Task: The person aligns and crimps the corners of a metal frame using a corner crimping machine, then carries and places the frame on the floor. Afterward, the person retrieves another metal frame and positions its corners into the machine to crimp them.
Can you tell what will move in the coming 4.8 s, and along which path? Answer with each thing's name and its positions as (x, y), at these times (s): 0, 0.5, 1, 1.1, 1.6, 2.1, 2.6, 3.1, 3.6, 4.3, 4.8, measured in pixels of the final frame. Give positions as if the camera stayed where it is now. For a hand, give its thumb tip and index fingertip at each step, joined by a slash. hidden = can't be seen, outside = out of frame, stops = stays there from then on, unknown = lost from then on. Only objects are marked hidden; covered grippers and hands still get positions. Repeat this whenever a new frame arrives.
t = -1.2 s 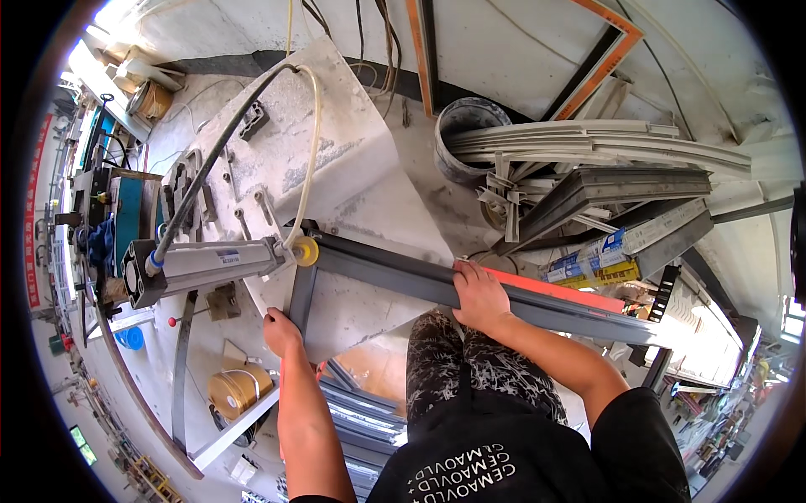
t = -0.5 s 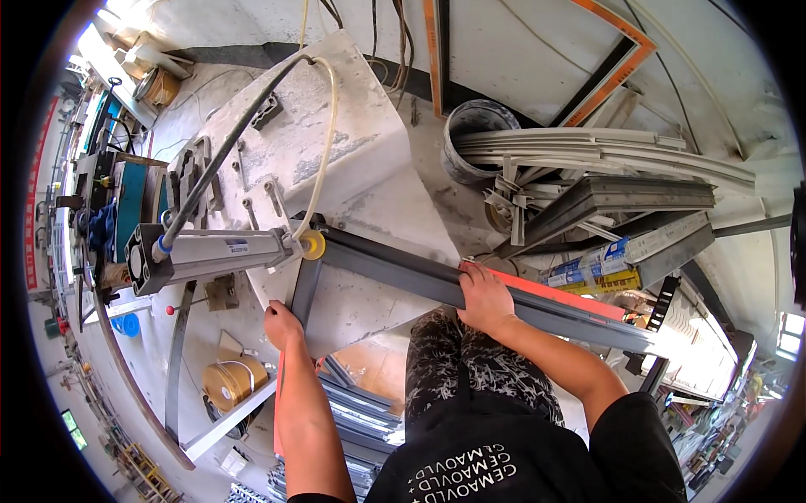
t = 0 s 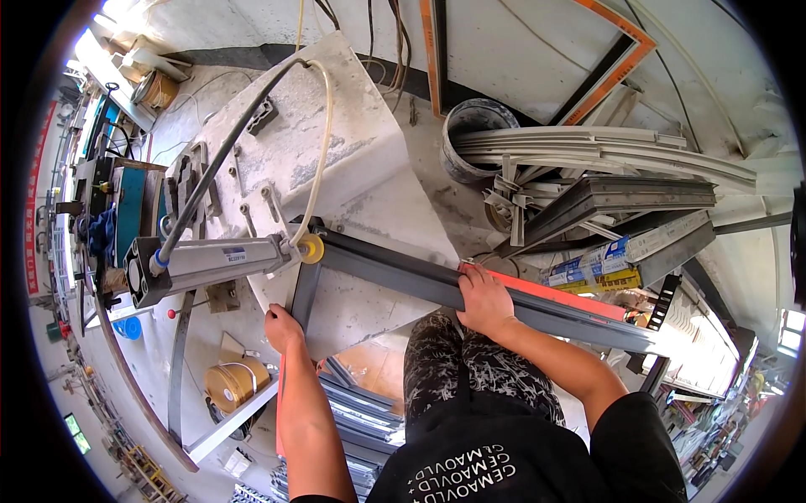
right hand: (459, 309)/(466, 280) (459, 310)/(465, 280) (460, 309)/(465, 279) (460, 310)/(465, 280) (460, 310)/(465, 280) (460, 310)/(466, 280) (463, 310)/(467, 281) (465, 304)/(470, 278) (461, 303)/(471, 277) (523, 324)/(524, 296) (549, 328)/(546, 305)

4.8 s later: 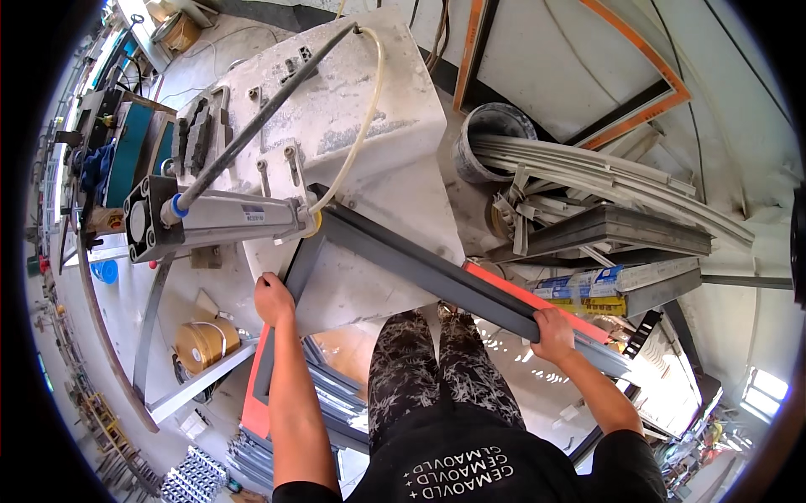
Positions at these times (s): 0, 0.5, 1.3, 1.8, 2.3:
right hand: (535, 339)/(537, 316) (531, 338)/(533, 313) (519, 324)/(528, 309) stops

